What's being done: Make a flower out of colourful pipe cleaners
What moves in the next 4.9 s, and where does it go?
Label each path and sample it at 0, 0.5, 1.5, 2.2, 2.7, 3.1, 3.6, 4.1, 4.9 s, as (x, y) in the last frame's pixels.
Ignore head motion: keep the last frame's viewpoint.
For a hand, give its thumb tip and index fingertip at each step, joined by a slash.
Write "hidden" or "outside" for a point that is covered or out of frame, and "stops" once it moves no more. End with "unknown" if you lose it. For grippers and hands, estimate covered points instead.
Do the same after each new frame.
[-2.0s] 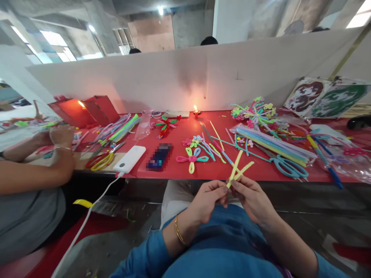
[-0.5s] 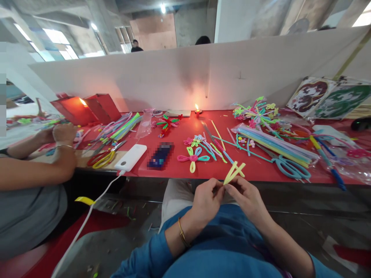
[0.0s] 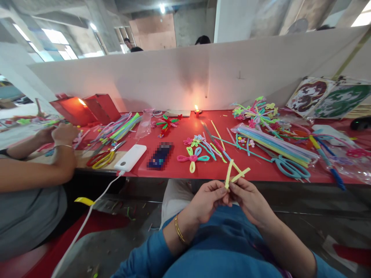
yellow pipe cleaners twisted together: (229, 182) (238, 176) (228, 176) (229, 178) (228, 181) (229, 182) (227, 183) stops
left hand: (228, 188)/(226, 194) (226, 189)/(228, 197) (221, 182)/(221, 179) (229, 185)/(225, 189) (231, 188)/(228, 193) (231, 189)/(228, 192) (230, 186)/(225, 189) (228, 186)/(223, 190) (229, 189)/(223, 192)
right hand: (227, 183)/(227, 188) (237, 175)/(239, 180) (226, 180)/(225, 182) (226, 179)/(228, 183) (228, 184)/(226, 186) (228, 183)/(227, 188) (229, 183)/(227, 186) (229, 182)/(226, 185) (227, 181)/(226, 189)

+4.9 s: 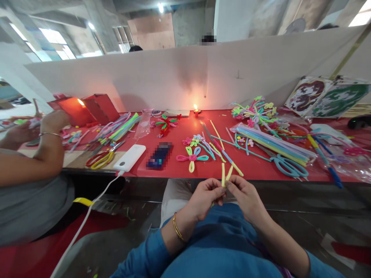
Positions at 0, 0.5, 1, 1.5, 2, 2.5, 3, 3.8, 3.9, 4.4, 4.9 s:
yellow pipe cleaners twisted together: (224, 183) (227, 181) (228, 188) (228, 182) (228, 186) (227, 181) (226, 181) (226, 183) (226, 183) (227, 184) (233, 194)
left hand: (228, 188)/(222, 191) (224, 186)/(221, 191) (227, 192)/(225, 195) (224, 186)/(224, 192) (229, 192)/(225, 198) (225, 183)/(223, 187) (227, 186)/(225, 192) (227, 187)/(226, 190) (226, 186)/(226, 188) (226, 184)/(224, 188) (235, 196)/(230, 198)
right hand: (226, 180)/(226, 188) (224, 182)/(223, 189) (227, 188)/(224, 191) (227, 183)/(222, 182) (227, 187)/(223, 188) (228, 183)/(224, 181) (227, 182)/(224, 185) (227, 181)/(221, 178) (230, 179)/(225, 177) (228, 186)/(223, 186) (228, 180)/(229, 185)

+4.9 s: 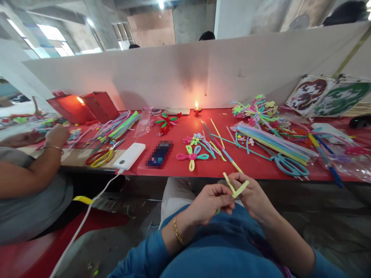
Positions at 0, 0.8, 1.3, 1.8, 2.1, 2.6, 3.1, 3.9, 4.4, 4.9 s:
yellow pipe cleaners twisted together: (234, 193) (229, 189) (228, 184) (227, 183) (232, 179) (230, 182) (228, 179) (227, 181) (231, 192) (226, 182)
left hand: (235, 195)/(230, 197) (231, 190)/(228, 194) (226, 181)/(227, 189) (213, 174)/(223, 181) (217, 177)/(218, 180) (231, 186)/(229, 191) (224, 184)/(227, 190) (225, 183)/(224, 189) (231, 194)/(229, 199) (224, 185)/(221, 192)
right hand: (229, 179)/(229, 184) (231, 184)/(231, 188) (228, 178)/(229, 183) (228, 177)/(230, 183) (236, 173)/(237, 178) (230, 177)/(225, 176) (228, 181)/(227, 186) (226, 183)/(227, 183) (233, 187)/(233, 192) (225, 182)/(225, 187)

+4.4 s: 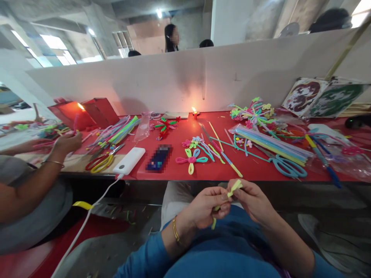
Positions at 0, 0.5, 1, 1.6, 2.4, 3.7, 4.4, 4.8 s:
yellow pipe cleaners twisted together: (229, 195) (225, 184) (219, 200) (224, 181) (220, 195) (225, 188) (223, 184) (223, 184)
left hand: (229, 196)/(227, 201) (223, 188)/(220, 194) (225, 196)/(221, 202) (223, 186)/(225, 193) (223, 187)/(223, 192) (227, 193)/(224, 201) (226, 188)/(227, 190) (223, 187)/(223, 189)
right hand: (231, 189)/(231, 194) (224, 184)/(224, 189) (225, 189)/(227, 195) (224, 182)/(225, 189) (223, 183)/(218, 180) (226, 189)/(224, 192) (224, 183)/(221, 183) (224, 182)/(224, 184)

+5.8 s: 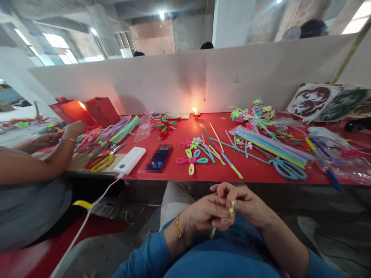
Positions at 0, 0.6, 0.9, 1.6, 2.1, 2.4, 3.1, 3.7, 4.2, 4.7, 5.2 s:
yellow pipe cleaners twisted together: (230, 211) (225, 187) (224, 185) (226, 201) (224, 185) (224, 187) (224, 186) (225, 189) (188, 194) (222, 207) (229, 188)
left hand: (231, 212)/(230, 216) (225, 186)/(223, 197) (225, 186)/(224, 192) (229, 198)/(227, 204) (224, 187)/(223, 194) (226, 189)/(225, 198) (226, 186)/(223, 195) (223, 192)/(227, 197) (225, 196)/(228, 203) (233, 197)/(232, 204) (226, 190)/(229, 198)
right hand: (234, 205)/(232, 208) (228, 186)/(224, 188) (227, 185)/(225, 186) (230, 195)/(230, 198) (227, 186)/(224, 186) (228, 187)/(225, 189) (226, 188)/(223, 186) (233, 178)/(234, 201) (229, 194)/(235, 205) (240, 193)/(230, 197) (229, 181)/(240, 199)

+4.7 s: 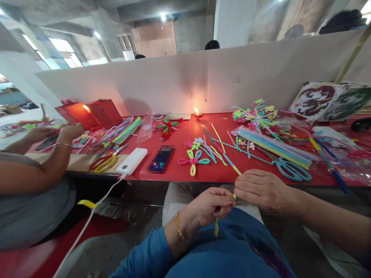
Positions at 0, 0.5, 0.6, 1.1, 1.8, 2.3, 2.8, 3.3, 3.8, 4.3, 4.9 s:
yellow pipe cleaners twisted together: (223, 208) (230, 189) (228, 189) (230, 187) (239, 185) (229, 192) (212, 183) (215, 152) (212, 147) stops
left hand: (235, 199)/(234, 205) (227, 192)/(230, 199) (227, 192)/(230, 199) (230, 193)/(230, 199) (221, 194)/(218, 203) (209, 189)/(204, 197) (190, 180)/(191, 195) (197, 190)/(195, 202) (201, 188)/(198, 197) (204, 189)/(205, 191) (201, 198)/(202, 203)
right hand: (241, 194)/(231, 198) (230, 182)/(241, 201) (227, 186)/(239, 200) (244, 180)/(243, 187) (260, 172)/(255, 176) (258, 193)/(250, 194) (237, 182)/(233, 183) (222, 155)/(222, 155) (242, 157)/(241, 158) (242, 157)/(241, 158) (234, 166)/(234, 162)

